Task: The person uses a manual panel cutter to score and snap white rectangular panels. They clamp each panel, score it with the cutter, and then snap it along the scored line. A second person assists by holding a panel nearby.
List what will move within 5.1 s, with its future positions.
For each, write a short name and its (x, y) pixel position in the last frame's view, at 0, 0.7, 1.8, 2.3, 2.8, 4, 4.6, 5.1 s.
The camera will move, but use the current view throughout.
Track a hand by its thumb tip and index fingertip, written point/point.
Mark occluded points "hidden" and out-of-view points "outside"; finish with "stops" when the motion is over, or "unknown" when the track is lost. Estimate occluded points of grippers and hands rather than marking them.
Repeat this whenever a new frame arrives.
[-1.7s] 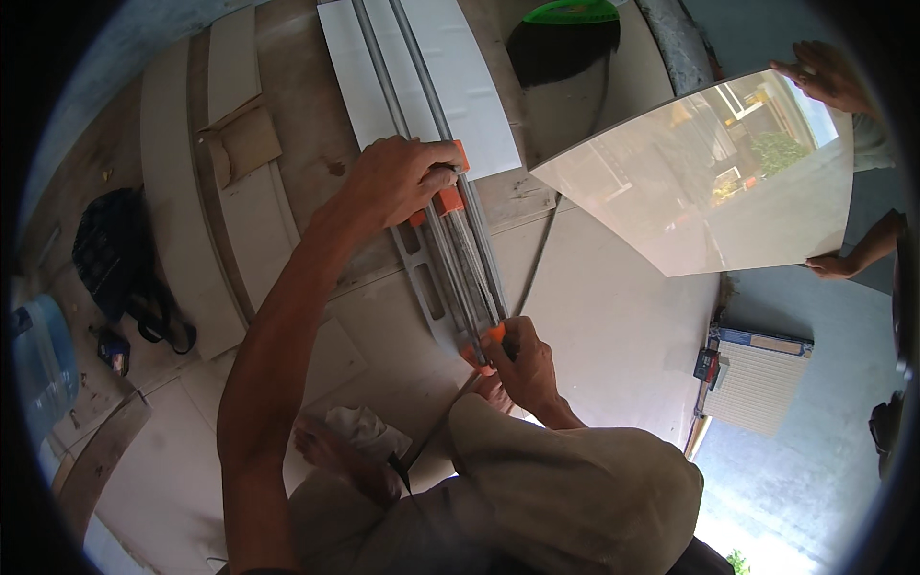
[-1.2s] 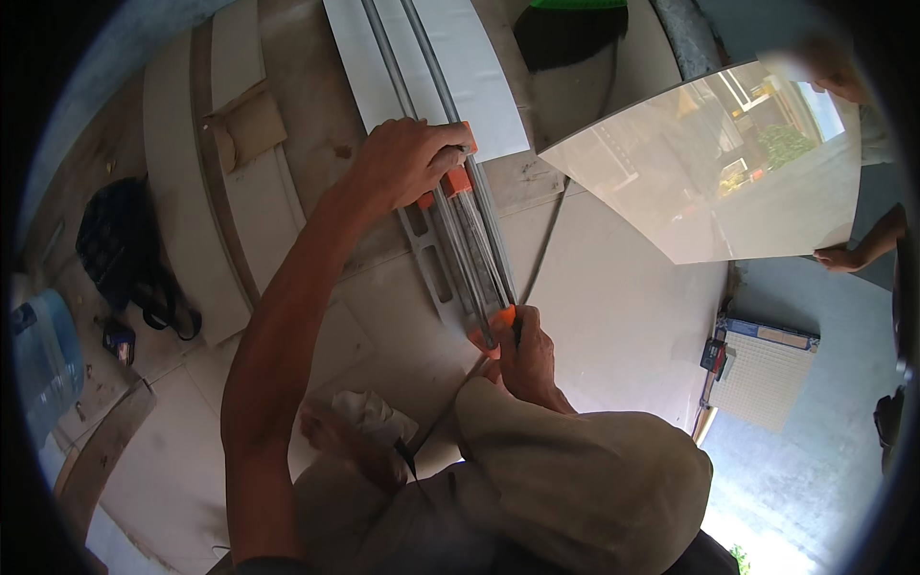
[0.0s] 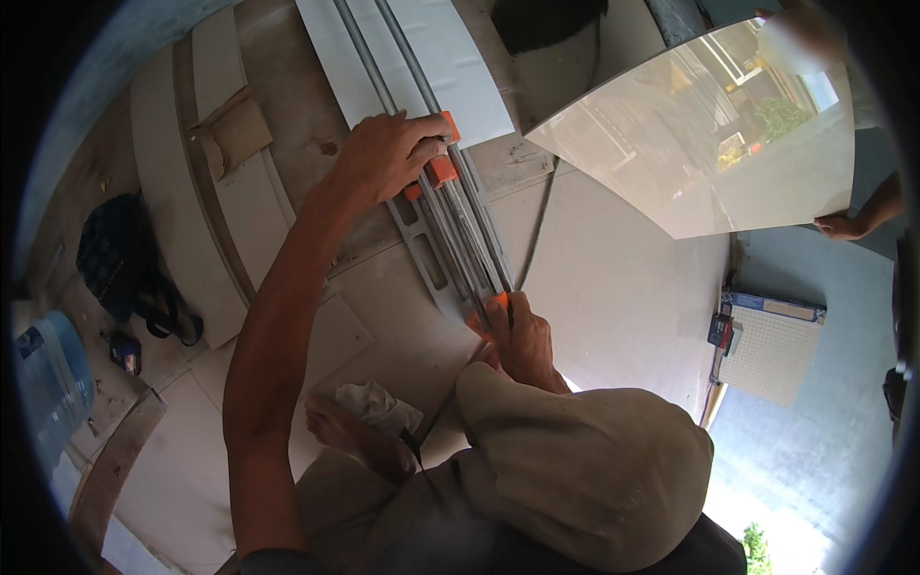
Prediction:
tile cutter's orange carriage with lever handle: (443, 172) (444, 174) (445, 170) (472, 168) (501, 166) (480, 176) (443, 177) (430, 173)
wide white panel: (408, 60) (408, 60) (408, 60) (402, 69) (386, 67) (406, 73) (406, 61) (403, 56)
left hand: (439, 142)/(443, 135) (440, 145)/(444, 136) (430, 145)/(437, 130) (377, 155)/(360, 146) (383, 155)/(373, 161) (404, 163)/(377, 158) (394, 166)/(364, 155) (374, 147)/(356, 157)
right hand: (483, 316)/(494, 305) (481, 319)/(498, 301) (487, 315)/(496, 301) (501, 300)/(515, 313) (507, 301)/(525, 311) (495, 304)/(512, 311) (488, 306)/(499, 310) (482, 304)/(491, 306)

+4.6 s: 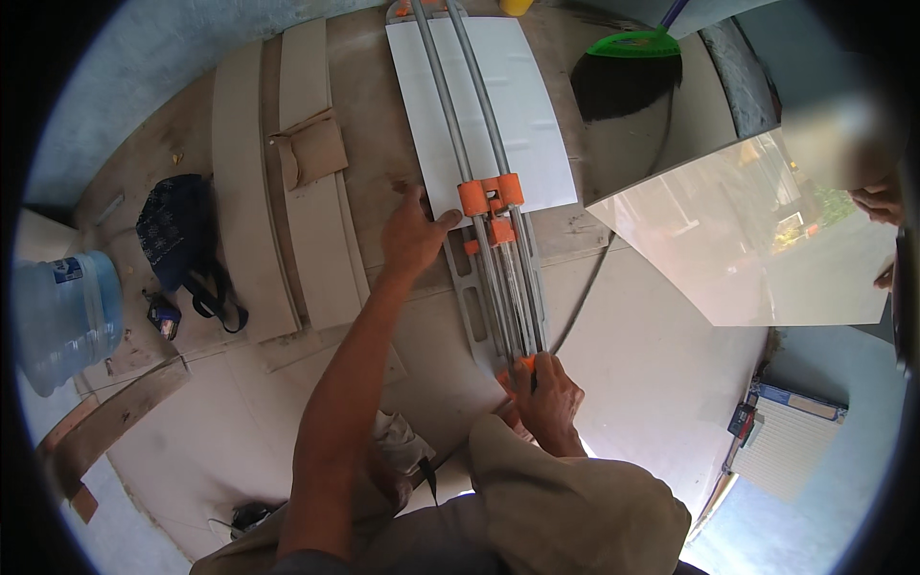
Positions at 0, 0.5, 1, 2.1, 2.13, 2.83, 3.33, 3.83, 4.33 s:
tile cutter's orange carriage with lever handle: (500, 233) (488, 228) (480, 236) (564, 243) (565, 243) (544, 236) (521, 232) stops
wide white panel: (482, 112) (477, 106) (473, 109) (479, 117) (479, 117) (461, 123) stops
left hand: (456, 214)/(430, 197) (440, 192)/(421, 197) (421, 143)/(401, 152) (453, 142)/(441, 161) (453, 142)/(441, 161) (474, 165)/(459, 144) (525, 200)/(528, 196) (531, 196)/(530, 190) (525, 184)/(512, 190)
right hand: (519, 364)/(529, 370) (514, 361)/(522, 364) (510, 369)/(522, 373) (546, 373)/(549, 378) (547, 375)/(547, 376) (546, 368)/(553, 386) (550, 370)/(552, 386) (550, 367)/(549, 398) (548, 367)/(540, 377)

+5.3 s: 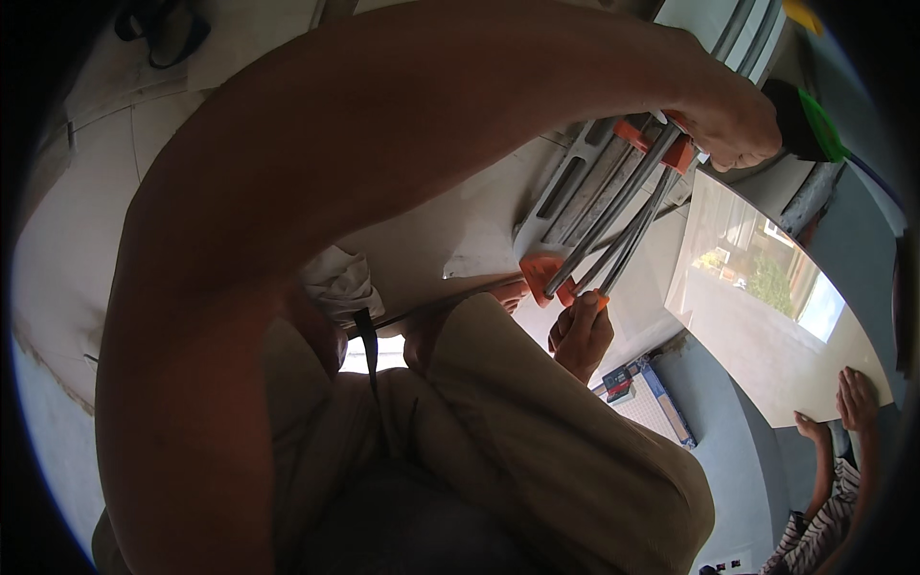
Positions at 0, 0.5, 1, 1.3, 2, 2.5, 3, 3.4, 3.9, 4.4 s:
left hand: (737, 151)/(716, 133) (729, 156)/(715, 139) (726, 156)/(720, 141) (721, 156)/(718, 143) (713, 157)/(716, 145) (713, 158)/(714, 143) (734, 141)/(724, 127) (650, 41)/(632, 21) (643, 76)/(613, 64) (643, 84)/(616, 70)
right hand: (593, 288)/(574, 311) (595, 292)/(576, 307) (597, 294)/(574, 309) (597, 293)/(577, 311) (606, 287)/(578, 314) (606, 286)/(576, 315) (607, 284)/(573, 310) (604, 282)/(568, 304) (592, 283)/(581, 291) (591, 283)/(582, 286)

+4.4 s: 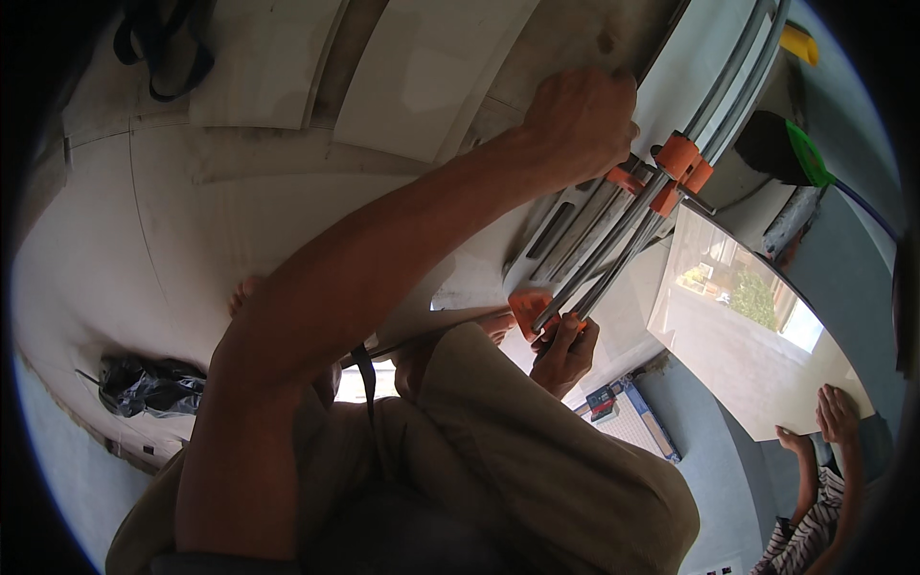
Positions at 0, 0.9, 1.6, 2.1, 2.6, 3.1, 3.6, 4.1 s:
tile cutter's orange carriage with lever handle: (664, 201) (646, 203) (655, 212) (658, 210) (659, 207) (676, 168) (660, 193) (655, 199)
wide white panel: (707, 78) (720, 73) (711, 70) (709, 71) (709, 72) (721, 61) (719, 77) (717, 79)
right hand: (574, 315)/(566, 316) (569, 314)/(559, 324) (557, 317)/(556, 329) (583, 320)/(564, 330) (585, 322)/(568, 333) (601, 285)/(587, 298) (591, 313)/(572, 327) (578, 313)/(563, 327)

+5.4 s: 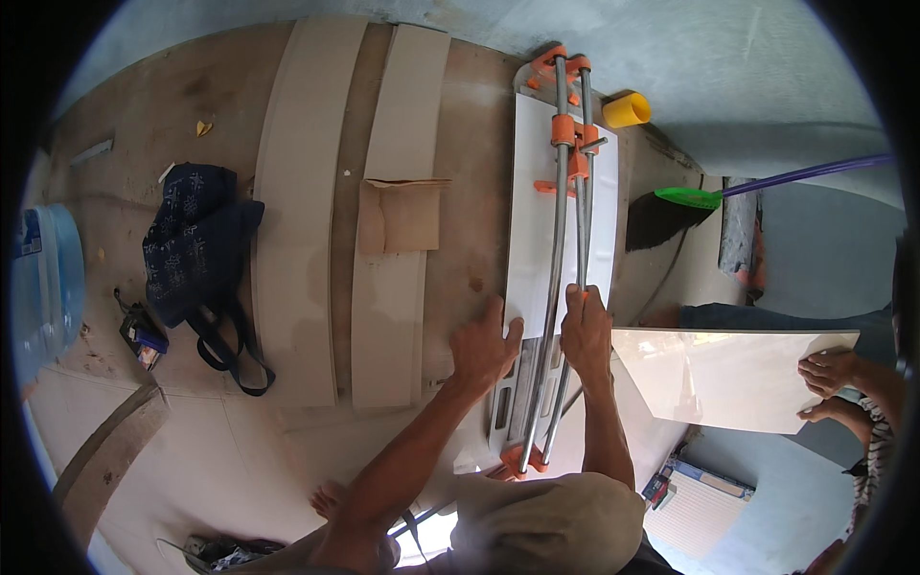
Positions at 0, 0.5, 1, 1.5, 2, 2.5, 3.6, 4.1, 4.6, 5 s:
tile cutter's orange carriage with lever handle: (578, 165) (576, 107) (578, 108) (590, 116) (593, 117) (594, 115) (574, 102) (590, 105) (585, 108) (583, 108)
left hand: (515, 323)/(497, 319) (522, 323)/(503, 316) (520, 318)/(500, 313) (517, 318)/(497, 314) (509, 317)/(489, 313) (498, 313)/(479, 313) (528, 321)/(509, 311) (513, 320)/(494, 311) (493, 318)/(474, 311) (496, 314)/(479, 318)
right hand: (572, 287)/(575, 305) (577, 212)/(576, 237) (596, 199)/(593, 229) (607, 202)/(600, 227) (588, 205)/(578, 232) (584, 203)/(569, 212) (605, 206)/(593, 225) (582, 212)/(574, 218) (564, 202)/(560, 212) (561, 201)/(559, 215)

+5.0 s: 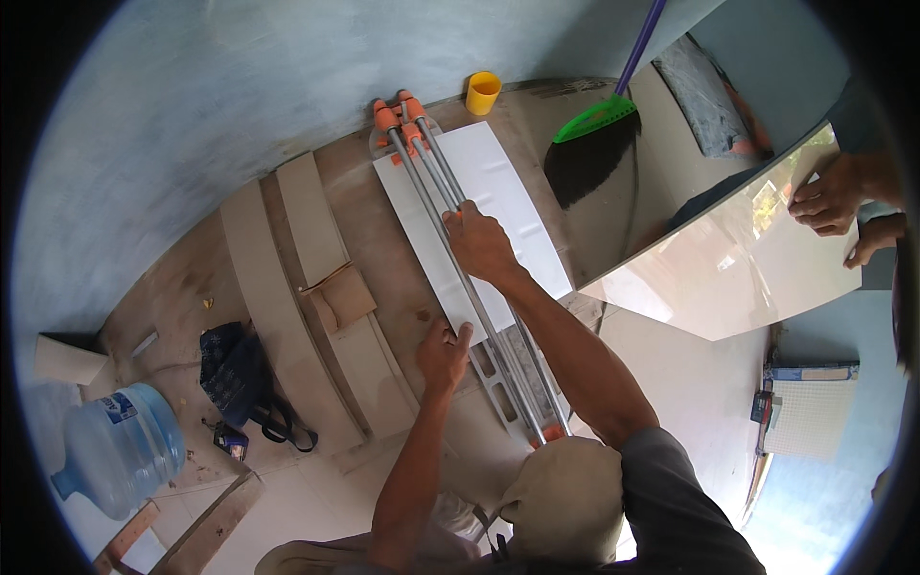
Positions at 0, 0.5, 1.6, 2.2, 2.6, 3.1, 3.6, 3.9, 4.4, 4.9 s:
tile cutter's orange carriage with lever handle: (413, 135) (411, 133) (470, 249) (519, 360) (531, 393) (541, 403) stops
wide white panel: (471, 223) (466, 224) (475, 224) (493, 222) (493, 222) (493, 222) (494, 221) (492, 217) (491, 212) (580, 197)
narrow white panel strip: hidden hidden hidden (420, 246) (413, 247) (354, 295) (319, 350) (306, 359) (293, 359) (292, 358)
left hand: (467, 325)/(457, 334) (468, 321)/(458, 327) (449, 310)/(450, 316) (427, 290)/(424, 297) (409, 286)/(412, 295) (350, 354)/(352, 358) (320, 396)/(322, 405) (307, 402)/(309, 412) (296, 399)/(294, 407) (327, 397)/(284, 405)
right hand: (447, 214)/(464, 221) (446, 205)/(461, 218) (517, 324)/(522, 334) (564, 451)/(565, 442) (560, 476)/(567, 463) (583, 390)/(580, 385) (521, 256)/(557, 235) (508, 256)/(550, 230) (522, 229)/(545, 224) (607, 220)/(615, 219)

